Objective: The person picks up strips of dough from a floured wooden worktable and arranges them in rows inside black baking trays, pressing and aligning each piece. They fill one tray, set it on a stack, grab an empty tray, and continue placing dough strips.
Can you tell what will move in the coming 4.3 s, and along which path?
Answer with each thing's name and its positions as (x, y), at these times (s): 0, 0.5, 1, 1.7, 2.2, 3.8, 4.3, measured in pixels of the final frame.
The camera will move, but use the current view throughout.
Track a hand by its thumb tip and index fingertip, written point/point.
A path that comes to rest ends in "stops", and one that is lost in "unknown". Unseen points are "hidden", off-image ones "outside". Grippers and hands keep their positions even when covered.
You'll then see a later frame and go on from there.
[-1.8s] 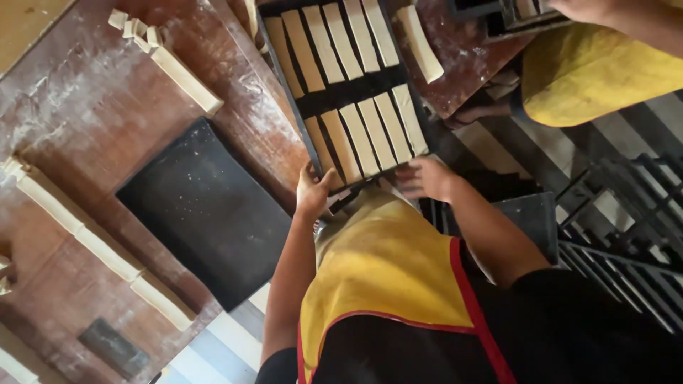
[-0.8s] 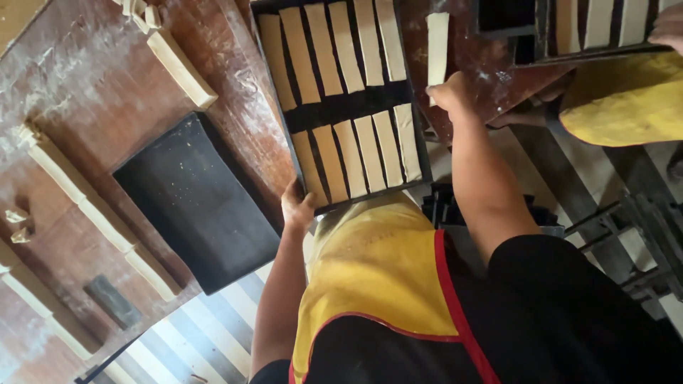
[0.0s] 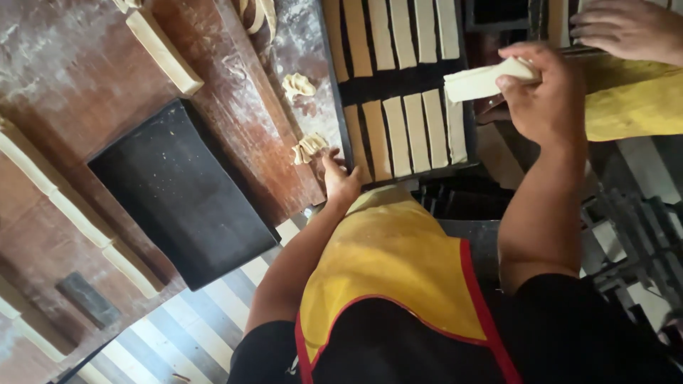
dough strip: (486, 81) (450, 131) (311, 195) (243, 210) (224, 202) (246, 216) (246, 216)
dough strip: hidden hidden hidden hidden hidden (215, 133) (222, 149)
left hand: (358, 168)/(337, 148) (368, 156)/(339, 137) (331, 225)/(311, 192) (257, 229)/(250, 227) (198, 181)/(187, 172) (189, 153)/(166, 144) (206, 200)/(180, 194)
right hand: (502, 78)/(505, 55) (459, 131)/(452, 116) (298, 194)/(284, 186) (212, 197)/(210, 193) (203, 173)/(202, 166) (214, 106)/(216, 73) (246, 149)/(238, 118)

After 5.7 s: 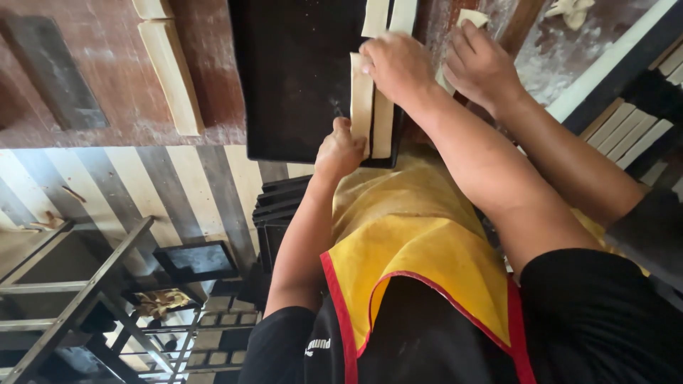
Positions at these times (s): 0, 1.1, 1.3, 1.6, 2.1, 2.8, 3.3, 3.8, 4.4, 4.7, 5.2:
dough strip: (361, 105) (355, 101) (358, 104) (354, 97) (348, 94) (349, 96) (335, 108) (343, 97) (343, 97) (343, 97) (359, 94)
dough strip: hidden hidden (342, 90) outside outside outside stops
dough strip: hidden hidden hidden hidden hidden outside (298, 2) stops
dough strip: hidden hidden hidden hidden hidden hidden (330, 96) outside outside hidden hidden
dough strip: hidden hidden hidden hidden hidden hidden hidden hidden (350, 125) (332, 92) (332, 95)
left hand: (361, 133)/(344, 119) outside outside outside (324, 18)/outside (291, 21)/outside (272, 17)/outside (291, 33)/(258, 26) (354, 134)/(341, 103) (340, 135)/(321, 110) (366, 126)/(345, 100)
right hand: (363, 64)/(366, 54) (358, 64)/(358, 53) (334, 41)/(335, 30) (365, 53)/(366, 36) (363, 69)/(365, 63) (361, 56)/(365, 36) (328, 68)/(329, 58) (354, 35)/(357, 19) (361, 101)/(362, 95) (391, 47)/(394, 24) (466, 38)/(471, 5)

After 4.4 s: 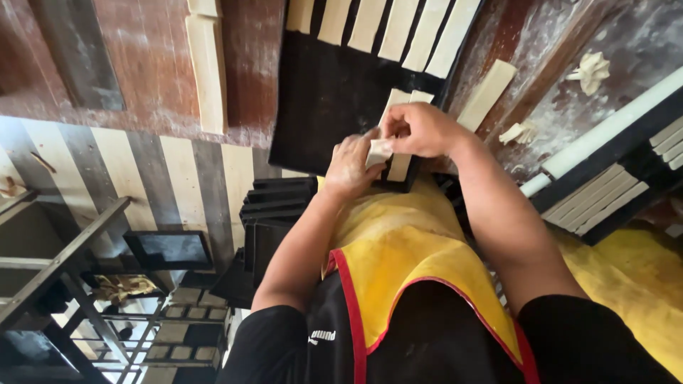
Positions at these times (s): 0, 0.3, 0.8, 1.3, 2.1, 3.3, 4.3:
dough strip: (391, 115) (391, 115) (392, 120) (387, 137) stops
dough strip: (378, 151) (362, 116) (359, 117) (360, 110) hidden (363, 133) (363, 133)
dough strip: hidden hidden (472, 108) (473, 105) (367, 127) (339, 128) (339, 128)
dough strip: hidden hidden hidden hidden hidden (320, 119) (319, 102)
left hand: (378, 159)/(371, 129) (361, 157)/(347, 130) (386, 152)/(371, 124) (374, 152)/(347, 125) (370, 172)/(357, 136) (312, 151)/(296, 115) (320, 148)/(300, 128)
right hand: (391, 131)/(394, 125) (427, 85)/(434, 65) (494, 87)/(503, 60) (494, 87)/(511, 72) (379, 129)/(384, 120) (304, 121)/(300, 115) (319, 97)/(311, 80)

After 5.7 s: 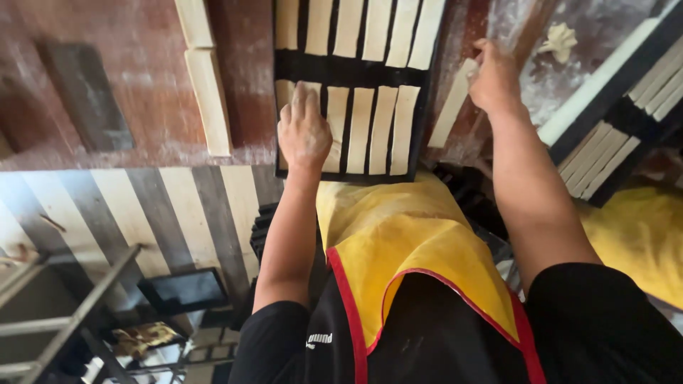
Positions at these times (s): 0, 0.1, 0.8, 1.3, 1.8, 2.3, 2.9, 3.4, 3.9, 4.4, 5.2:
black baking tray: (352, 69) (352, 69) (353, 70) (460, 65) (636, 112) (650, 127) (633, 119) (628, 119) stops
dough strip: (309, 98) (606, 159) stops
dough strip: (452, 103) (452, 110) (499, 154) (623, 231) (649, 286) (628, 292) (635, 281) (658, 260) (576, 171) (530, 176) (527, 173)
left hand: (317, 118)/(312, 90) (305, 120)/(298, 96) (287, 141)/(277, 107) (373, 162)/(377, 125) (536, 149)/(552, 124) (577, 153)/(589, 129) (565, 149)/(571, 122) (621, 233)/(651, 201) (560, 189)/(562, 173) (522, 184)/(524, 168) (517, 181)/(519, 168)
right hand: (473, 72)/(478, 46) (470, 76)/(475, 56) (518, 150)/(516, 138) (621, 215)/(605, 201) (648, 282)/(639, 277) (626, 289)/(624, 280) (635, 281)/(630, 271) (678, 262)/(679, 251) outside outside outside

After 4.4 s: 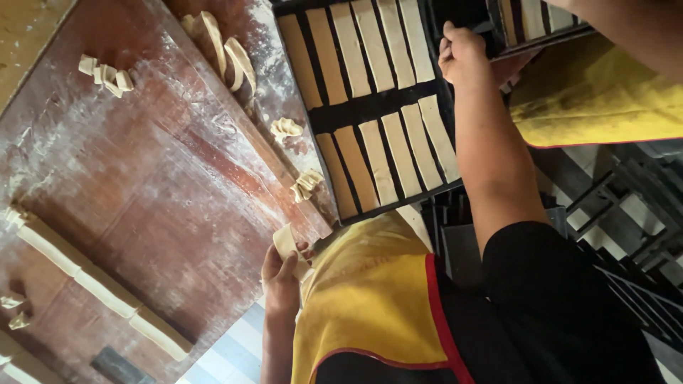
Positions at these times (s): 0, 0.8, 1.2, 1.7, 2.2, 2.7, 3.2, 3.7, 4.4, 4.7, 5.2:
black baking tray: (461, 19) (500, 23) (498, 27) (238, 187) (188, 255) (186, 265) stops
dough strip: (288, 247) (292, 244) (278, 257) (171, 338) (156, 342) (230, 262) (241, 262) (238, 272) stops
stack of dough strips: (160, 334) (160, 334) (160, 334) (160, 334) (160, 334) (160, 334) (160, 334) (160, 334) (160, 350) (162, 358) (184, 325)
left hand: (294, 254)/(293, 238) (297, 251)/(297, 238) (283, 266)/(280, 248) (182, 331)/(171, 319) (169, 332)/(155, 313) (248, 272)/(231, 265) (274, 276)/(252, 261) (176, 342)/(149, 347) (167, 372)/(154, 375) (158, 372)/(145, 365) (204, 339)/(199, 325)
right hand: (447, 22)/(448, 28) (450, 16)/(452, 26) (441, 83)/(429, 79) (341, 259)/(324, 219) (272, 284)/(264, 267) (285, 262)/(293, 251) (238, 246)/(224, 235) (176, 303)/(169, 292) (153, 341)/(144, 322) (154, 354)/(149, 332) (158, 331)/(155, 315)

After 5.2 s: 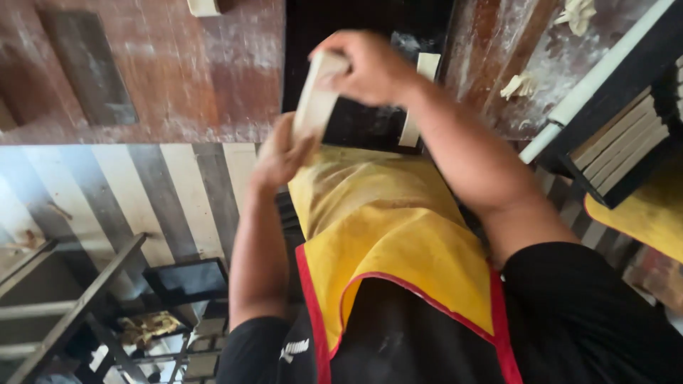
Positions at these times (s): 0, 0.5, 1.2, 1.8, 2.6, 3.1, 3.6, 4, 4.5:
stack of dough strips: (316, 105) (395, 94) (403, 89) (400, 96) (398, 88) (393, 100) (395, 89) stops
left hand: (320, 139)/(306, 115) (394, 122)/(370, 97) (366, 34)/(350, 27) outside outside outside outside outside outside
right hand: (320, 90)/(314, 64) (397, 69)/(396, 52) (412, 57)/(420, 53) (411, 61)/(417, 44) (412, 50)/(419, 32) (398, 64)/(404, 58) (413, 24)/outside (401, 57)/(405, 43) (371, 11)/outside

